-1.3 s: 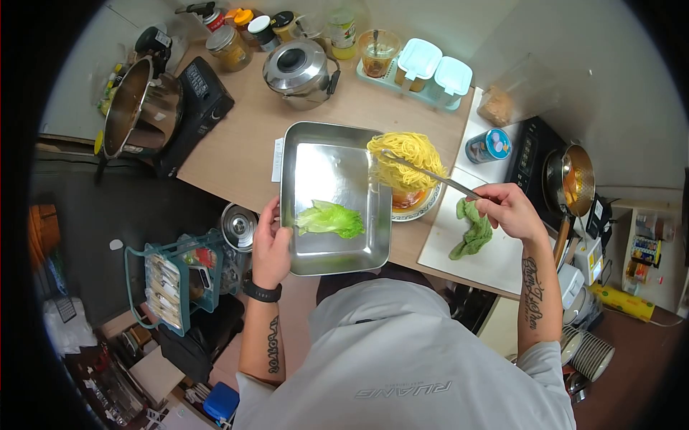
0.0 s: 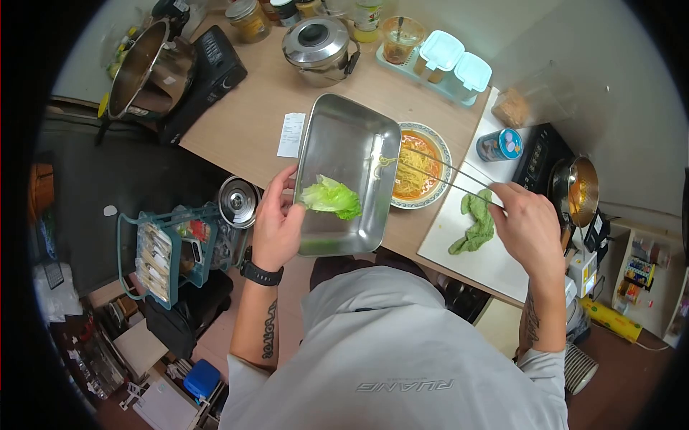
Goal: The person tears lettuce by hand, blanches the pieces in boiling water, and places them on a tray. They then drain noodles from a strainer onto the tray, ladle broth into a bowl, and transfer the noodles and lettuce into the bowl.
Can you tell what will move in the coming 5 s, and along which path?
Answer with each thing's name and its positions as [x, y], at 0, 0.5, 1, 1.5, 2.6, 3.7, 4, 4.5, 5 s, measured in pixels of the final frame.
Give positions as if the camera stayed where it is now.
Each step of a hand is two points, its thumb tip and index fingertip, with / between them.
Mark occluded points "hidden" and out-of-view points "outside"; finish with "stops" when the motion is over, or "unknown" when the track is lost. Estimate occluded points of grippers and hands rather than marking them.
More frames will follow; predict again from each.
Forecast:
rectangular steel tray: [347, 175] [343, 177] [318, 179] [320, 188] [319, 188] [325, 188] stops
long thin metal tongs: [450, 177] [463, 171] [449, 189] [445, 186] [440, 196] [446, 202] [442, 206] [437, 180] [441, 208]
green lettuce leaf: [332, 198] [330, 200] [314, 200] [317, 207] [318, 207] [323, 207] stops
left hand: [298, 204]/[296, 167] [293, 207]/[290, 171] [269, 210]/[263, 177] [270, 217]/[265, 187] [270, 218]/[266, 189] [276, 215]/[274, 185] stops
right hand: [498, 207]/[500, 200] [505, 195]/[505, 196] [477, 209]/[479, 208] [470, 211]/[470, 206] [465, 217]/[466, 212] [471, 229]/[473, 222] [466, 226]/[469, 221] [464, 201]/[466, 197] [462, 226]/[465, 220]

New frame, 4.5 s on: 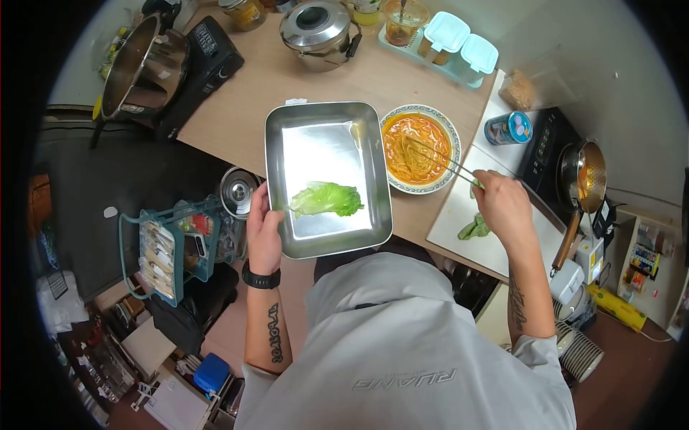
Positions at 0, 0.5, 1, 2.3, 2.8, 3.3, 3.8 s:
rectangular steel tray: [328, 178] [331, 179] hidden [356, 164] [343, 168] [356, 162] [345, 164]
long thin metal tongs: [448, 164] [452, 194] [458, 173] [435, 196] [468, 144] [414, 187] [476, 165]
green lettuce leaf: [327, 199] [331, 199] hidden [369, 185] [428, 131] [430, 126] [430, 126]
green lettuce leaf: hidden hidden hidden hidden [347, 186] [359, 182] [428, 139]
right hand: [476, 186]/[478, 182] [474, 212]/[477, 205] [485, 203]/[490, 196] [488, 220]/[485, 207] [498, 167]/[498, 159] [462, 210]/[459, 198] [511, 194]/[511, 186]

